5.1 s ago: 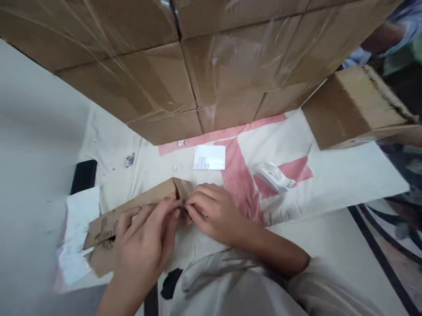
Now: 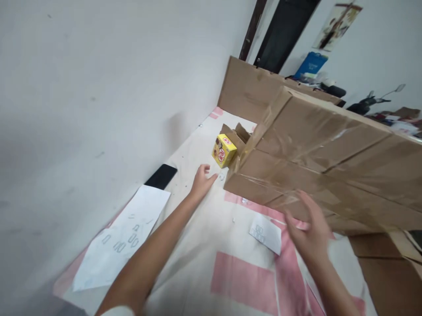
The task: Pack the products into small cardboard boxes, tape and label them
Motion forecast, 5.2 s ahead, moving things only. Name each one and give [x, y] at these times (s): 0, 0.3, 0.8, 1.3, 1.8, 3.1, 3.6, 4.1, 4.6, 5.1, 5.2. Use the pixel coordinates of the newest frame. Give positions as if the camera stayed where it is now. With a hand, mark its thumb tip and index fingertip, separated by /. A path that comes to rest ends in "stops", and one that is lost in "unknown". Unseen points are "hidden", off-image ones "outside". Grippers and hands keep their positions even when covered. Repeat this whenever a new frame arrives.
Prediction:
long brown cardboard box: [236, 138] [234, 137] [219, 99] [306, 257] [339, 284] [297, 275] [283, 274] [275, 267] [278, 267] [269, 258] [268, 257]
yellow snack box: [224, 151] [221, 148] [192, 123] [237, 174] outside outside outside outside outside hidden hidden
left hand: [216, 175]/[210, 167] [228, 162]/[216, 143] [208, 133]/[179, 121] [220, 190]/[211, 163] outside/[309, 265] [260, 264]/[286, 268] [282, 267]/[251, 263] [258, 252]/[258, 251] [249, 248]/[264, 240] [264, 286]/[287, 264] [266, 285]/[284, 262]
right hand: [287, 212]/[299, 194] [223, 140]/[230, 132] [223, 136]/[215, 125] [327, 311]/[313, 302] outside outside/[333, 297] outside/[318, 289] outside/[312, 269] [323, 289]/[333, 260] outside/[362, 307] outside

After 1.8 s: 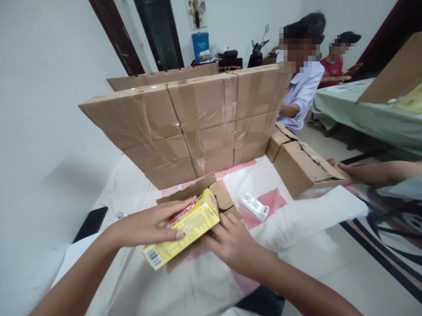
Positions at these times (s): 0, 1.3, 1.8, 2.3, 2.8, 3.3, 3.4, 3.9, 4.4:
long brown cardboard box: [211, 195] [197, 211] [191, 218] [189, 217] [191, 216] [194, 214] [193, 214] [186, 220] [186, 220]
yellow snack box: [183, 230] [212, 197] [210, 195] [210, 195] [210, 195] hidden hidden hidden hidden
left hand: [183, 233]/[193, 198] [178, 223]/[196, 211] [176, 214]/[161, 229] [171, 216]/[179, 215] [156, 220]/[171, 205] [190, 234]/[193, 207] [190, 233]/[193, 208] [253, 239]/[260, 230] [254, 217]/[254, 199]
right hand: [208, 237]/[204, 235] [228, 208]/[221, 204] [222, 222]/[225, 206] [215, 222]/[211, 198] [223, 204]/[224, 181] [253, 201]/[250, 195] [266, 202]/[263, 200] [264, 203]/[265, 211] [260, 199]/[265, 207]

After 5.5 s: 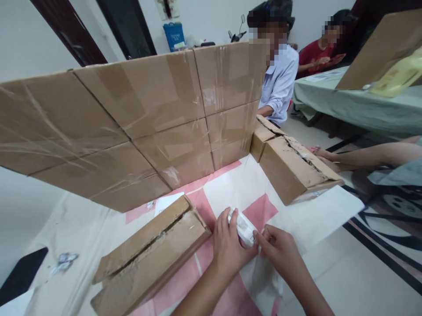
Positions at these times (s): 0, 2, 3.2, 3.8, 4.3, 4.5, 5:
long brown cardboard box: [153, 255] [153, 255] [153, 255] [147, 250] [149, 250] [151, 250] [144, 255]
strip of clear tape: hidden hidden [168, 272] [136, 254] [135, 253] [136, 249] [131, 257]
left hand: [251, 236]/[235, 210] [235, 283]/[234, 254] [144, 297]/[145, 291] [76, 280]/[92, 257] [130, 258]/[137, 227] [134, 257]/[141, 227] [127, 248]/[137, 232]
right hand: [253, 231]/[265, 248] [235, 285]/[228, 281] [182, 269]/[184, 254] [154, 248]/[157, 224] [150, 250]/[151, 227] [150, 250]/[151, 227] [141, 266]/[143, 240]

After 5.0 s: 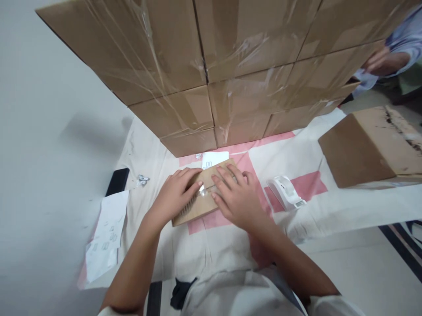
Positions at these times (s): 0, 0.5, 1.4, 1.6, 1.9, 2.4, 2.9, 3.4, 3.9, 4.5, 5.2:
long brown cardboard box: [204, 191] [166, 217] [174, 219] [174, 219] [174, 219] [174, 219] [174, 219] [174, 219] [174, 219] [179, 212] [176, 216]
small white label sheet: [215, 159] [213, 161] [211, 184] [212, 177] [214, 165] [226, 173] [224, 166] [233, 159] [229, 162] stops
small white label sticker: hidden hidden hidden hidden hidden hidden hidden [231, 191] [216, 184] [208, 200] [205, 205]
left hand: [200, 183]/[202, 174] [127, 210]/[132, 196] [202, 190]/[209, 176] [187, 178]/[199, 171] [187, 172]/[201, 160] [219, 179]/[220, 172] [214, 182]/[225, 177] [221, 192]/[227, 192] [212, 189]/[216, 188] [171, 197]/[172, 186] [168, 198]/[172, 192]
right hand: [213, 197]/[211, 181] [217, 171]/[217, 150] [211, 207]/[203, 184] [217, 194]/[214, 164] [221, 181]/[222, 183] [228, 179]/[224, 188] [231, 177]/[225, 191] [240, 159]/[233, 175] [219, 180]/[214, 183] [214, 201]/[213, 205] [208, 207]/[209, 210]

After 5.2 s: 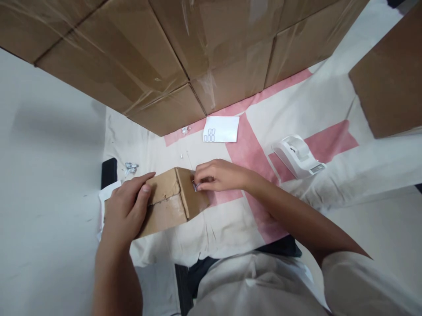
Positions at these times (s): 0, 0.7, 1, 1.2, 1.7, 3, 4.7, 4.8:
long brown cardboard box: [164, 202] [164, 202] [164, 202] [164, 203] [163, 202] [163, 202] [406, 196] outside
left hand: [147, 185]/[154, 176] [152, 185]/[158, 178] [155, 184]/[160, 178] [155, 185]/[159, 178] [154, 184]/[159, 179] [150, 184]/[158, 177] [158, 156]/[170, 157] [171, 154]/[178, 156]

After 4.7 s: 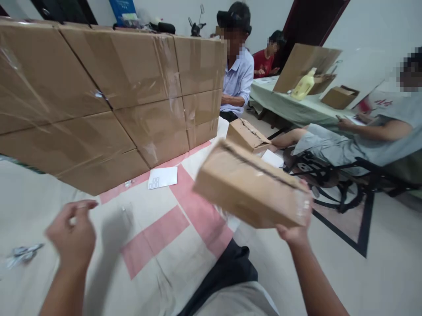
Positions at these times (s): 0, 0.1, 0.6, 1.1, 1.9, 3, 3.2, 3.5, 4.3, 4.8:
long brown cardboard box: [254, 186] [288, 179] [269, 165] [246, 135] [241, 133] stops
green round tub: hidden hidden hidden outside outside hidden hidden hidden [75, 308] [88, 298]
small cardboard box with notched flaps: hidden hidden hidden hidden [26, 147] [67, 257] [114, 245] [93, 286] [125, 268] [123, 271]
left hand: [101, 205]/[114, 206] [115, 203]/[121, 205] [126, 206]/[129, 207] [124, 201]/[129, 204] [30, 154]/outside unknown
right hand: [273, 222]/[301, 182] [297, 215]/[338, 190] [269, 187]/[301, 172] [240, 148]/[266, 136] outside/[21, 146] [101, 269]/[127, 242] [158, 252]/[159, 236] [116, 257]/[78, 174] [131, 257]/[63, 238] [130, 253]/[88, 247]

